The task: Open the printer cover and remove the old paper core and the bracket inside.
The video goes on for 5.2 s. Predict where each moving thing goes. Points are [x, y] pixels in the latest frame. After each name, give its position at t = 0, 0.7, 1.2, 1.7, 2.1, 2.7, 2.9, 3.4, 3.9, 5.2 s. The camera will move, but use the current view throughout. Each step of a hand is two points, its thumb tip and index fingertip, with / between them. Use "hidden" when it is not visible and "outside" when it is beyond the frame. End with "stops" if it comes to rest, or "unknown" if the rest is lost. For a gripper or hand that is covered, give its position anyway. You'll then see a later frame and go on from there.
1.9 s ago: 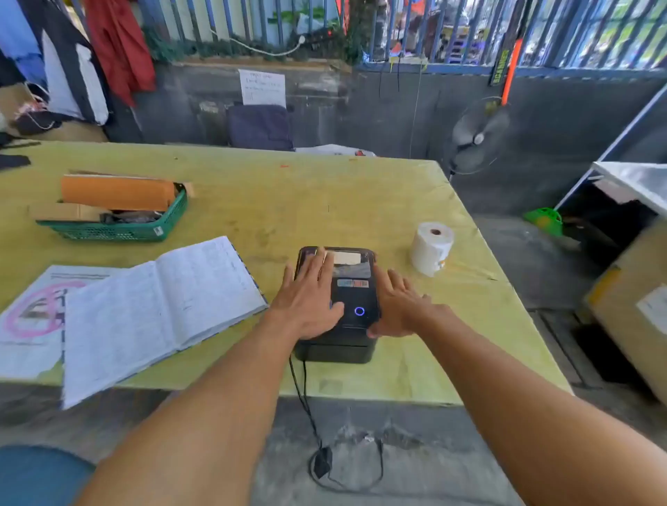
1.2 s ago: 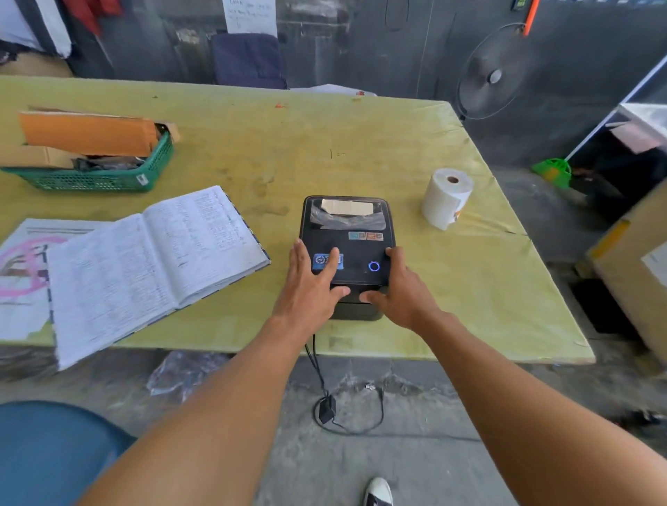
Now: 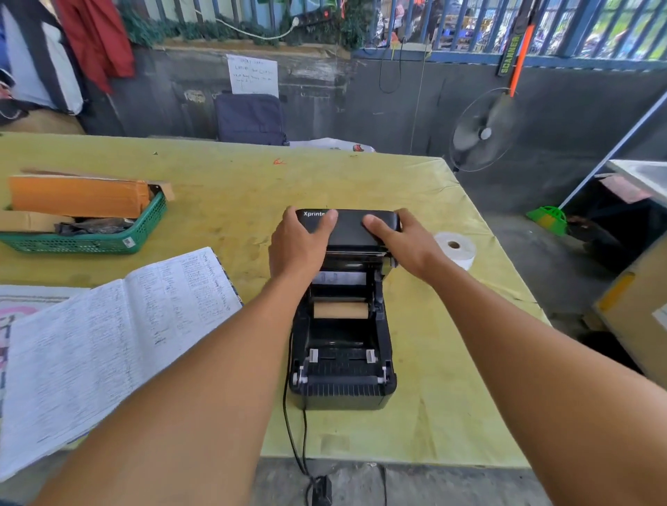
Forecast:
black label printer cover: [347, 235] [343, 217] [342, 224] stops
brown cardboard core: [341, 310] [341, 310] [341, 310] [342, 310] [353, 279] [411, 310] [445, 309] [460, 344] [460, 316] [480, 346]
black bracket spindle rod: [371, 310] [371, 310] [371, 310] [375, 307] [399, 307] [449, 309] [479, 307] [489, 342] [505, 308] [490, 387]
black bracket end plate: hidden hidden hidden [369, 306] [386, 282] [489, 328] [513, 355] [522, 382] stops
black bracket end plate: hidden hidden hidden [314, 305] [317, 277] [368, 306] [404, 310] [428, 347] [426, 321] [425, 339]
left hand: [331, 210]/[291, 207] [309, 195]/[300, 197] [293, 297]/[296, 272] [320, 308]/[321, 294] [337, 265]/[335, 267] [394, 303]/[389, 300] [430, 302]/[419, 299] [451, 338]/[439, 336] [447, 313]/[441, 311] [428, 331]/[428, 333]
right hand: [368, 214]/[382, 228] [372, 187]/[384, 209] [381, 307]/[383, 294] [365, 315]/[364, 300] [378, 268]/[374, 277] [478, 318]/[478, 332] [498, 348]/[511, 351] [504, 365]/[523, 368] [529, 299]/[522, 305] [471, 327]/[480, 339]

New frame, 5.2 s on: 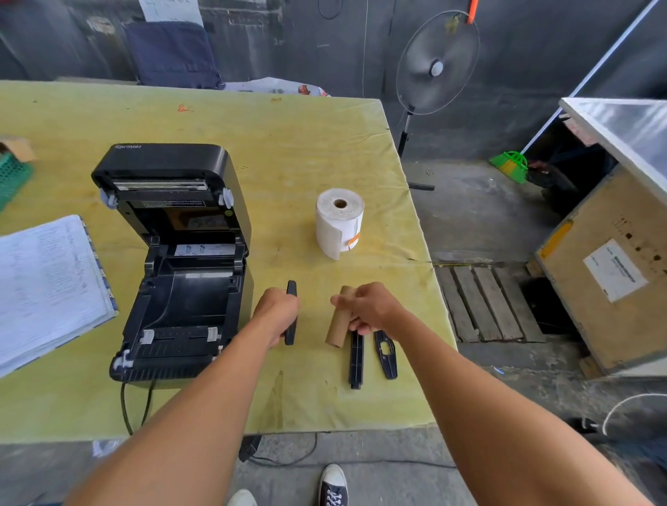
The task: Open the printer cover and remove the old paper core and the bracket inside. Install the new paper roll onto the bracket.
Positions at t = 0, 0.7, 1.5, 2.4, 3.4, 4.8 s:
brown cardboard core: [341, 317] [325, 344] stops
black bracket end plate: [291, 312] [287, 346] stops
white paper roll: [340, 221] [340, 221] [340, 221] [342, 219] [314, 261] [332, 227]
small orange tape strip: [352, 240] [352, 240] [352, 240] [359, 225] hidden [368, 249]
left hand: [294, 303]/[297, 304] [286, 340]/[276, 346] [304, 242]/[309, 224] [358, 220]/[346, 188] [311, 242]/[302, 233] [328, 209]/[322, 214]
right hand: [331, 299]/[346, 309] [324, 327]/[330, 321] [341, 268]/[363, 260] [348, 248]/[362, 233] [321, 254]/[324, 235] [377, 267]/[373, 265]

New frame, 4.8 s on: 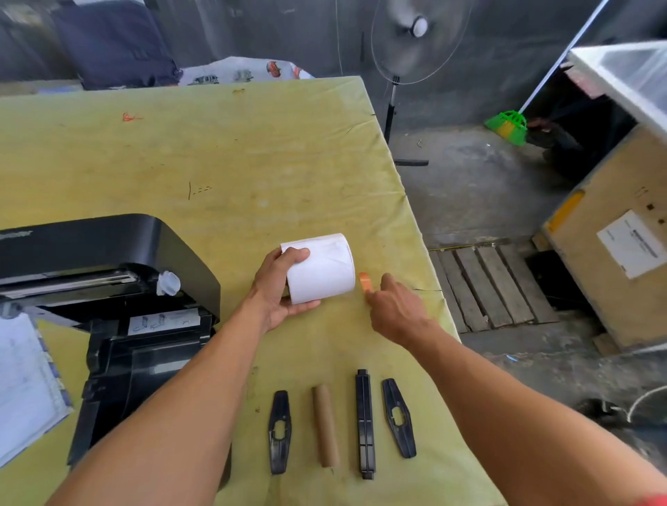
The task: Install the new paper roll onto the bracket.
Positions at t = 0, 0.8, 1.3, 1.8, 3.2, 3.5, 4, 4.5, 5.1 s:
black bracket spindle rod: [365, 424] [365, 424] [365, 424] [358, 396] [315, 304] [325, 306] [338, 287] [326, 283] [315, 296]
black bracket end plate: [398, 417] [398, 417] [398, 417] [398, 417] [398, 417] [398, 417] [396, 429] [355, 299] [325, 301]
white paper roll: [319, 268] [296, 339] [283, 364] [277, 305] [277, 306] [287, 305] [300, 291] [288, 288] [276, 300]
small orange tape strip: [366, 282] hidden hidden [361, 295] [361, 295] [361, 295] [361, 295] hidden hidden
left hand: [310, 254]/[305, 254] [271, 312]/[277, 313] [256, 321]/[270, 340] [250, 276]/[253, 295] [247, 273]/[259, 286] [257, 270]/[267, 285] [270, 264]/[279, 272] [257, 259]/[266, 271] [244, 266]/[253, 282]
right hand: [378, 304]/[373, 299] [307, 327]/[319, 330] [342, 321]/[326, 360] [357, 355]/[369, 357] [330, 280]/[337, 287] [340, 282]/[330, 294] [376, 418]/[394, 379] [358, 253]/[356, 259] [344, 303]/[322, 293]

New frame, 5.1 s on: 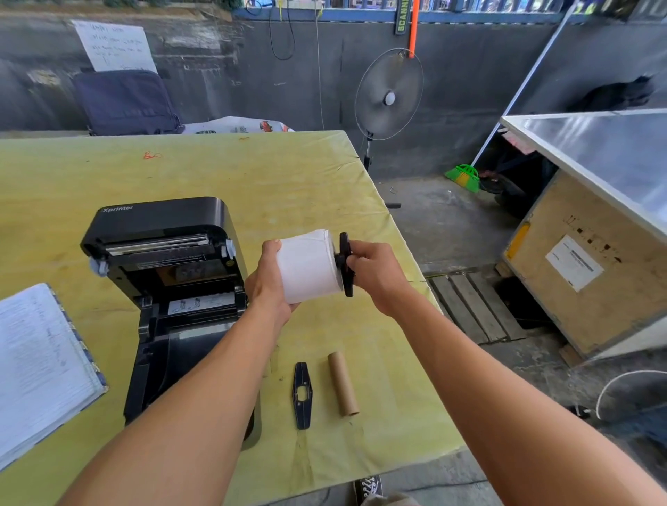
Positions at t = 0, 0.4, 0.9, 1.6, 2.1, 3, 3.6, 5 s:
black bracket spindle rod: [339, 260] [343, 262] [351, 265] hidden hidden [312, 258] [274, 297] hidden
black bracket end plate: [346, 265] [338, 259] [346, 264] [361, 280] [391, 243] [378, 245] [369, 248] [327, 252]
black bracket end plate: [302, 394] [302, 394] [302, 394] [302, 394] [302, 394] [289, 388] [277, 283] [244, 287]
white paper roll: [308, 266] [310, 267] [315, 268] [329, 281] [355, 262] [354, 260] [330, 279] [293, 288]
left hand: [284, 241]/[286, 259] [286, 242]/[290, 258] [291, 242]/[296, 255] [306, 250]/[303, 272] [337, 232]/[333, 250] [285, 367]/[291, 369] [269, 294]/[283, 296] [262, 290]/[262, 285]
right hand: [359, 268]/[340, 265] [354, 263]/[337, 237] [349, 268]/[351, 254] [361, 269]/[356, 282] [363, 237]/[371, 259] [366, 240]/[361, 248] [338, 254]/[354, 271] [312, 271]/[324, 272]

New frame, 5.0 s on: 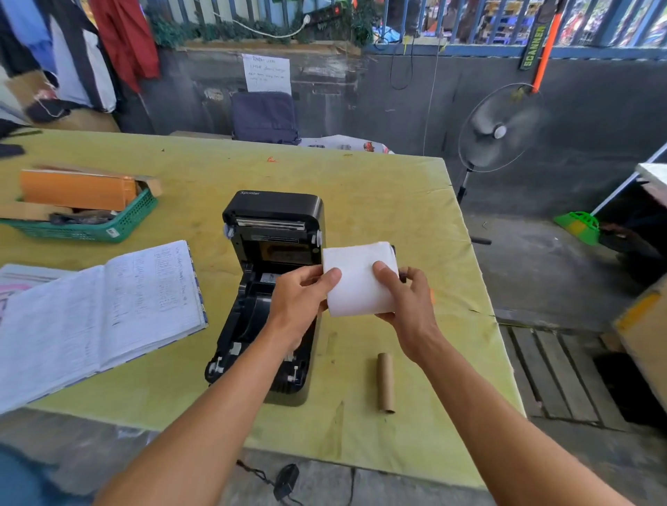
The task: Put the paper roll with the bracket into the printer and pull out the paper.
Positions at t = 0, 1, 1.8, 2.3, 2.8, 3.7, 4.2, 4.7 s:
white paper roll: [360, 279] [240, 301] [263, 299] [268, 305] stops
left hand: [335, 272]/[335, 270] [218, 297]/[221, 283] [245, 302]/[237, 312] [248, 301]/[252, 300] [251, 311]/[255, 265] [250, 327]/[260, 290] [244, 333]/[257, 304] [246, 334]/[257, 302]
right hand: [378, 267]/[389, 274] [247, 299]/[272, 290] [275, 297]/[298, 292] [277, 303]/[294, 303] [277, 311]/[297, 275] [280, 337]/[287, 321] [295, 345]/[288, 335] [291, 343]/[283, 331]

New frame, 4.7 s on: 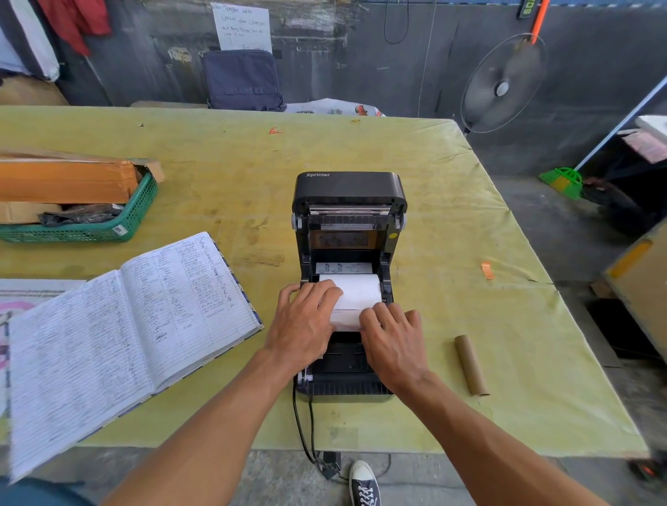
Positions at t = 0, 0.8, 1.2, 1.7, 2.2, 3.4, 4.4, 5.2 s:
white paper roll: [350, 299] [349, 302] [350, 301] [349, 302] [349, 304] [348, 311] stops
left hand: [327, 335]/[336, 298] [322, 349]/[326, 351] [323, 345]/[327, 349] [321, 345]/[329, 348] [321, 359]/[323, 369] [314, 415]/[331, 370] [327, 411]/[311, 439] [293, 425]/[324, 412]
right hand: [376, 338]/[371, 328] [376, 364]/[370, 355] [379, 363]/[372, 357] [382, 371]/[375, 364] [386, 382]/[376, 372] [380, 411]/[358, 367] [366, 393]/[363, 372] [372, 398]/[365, 377]

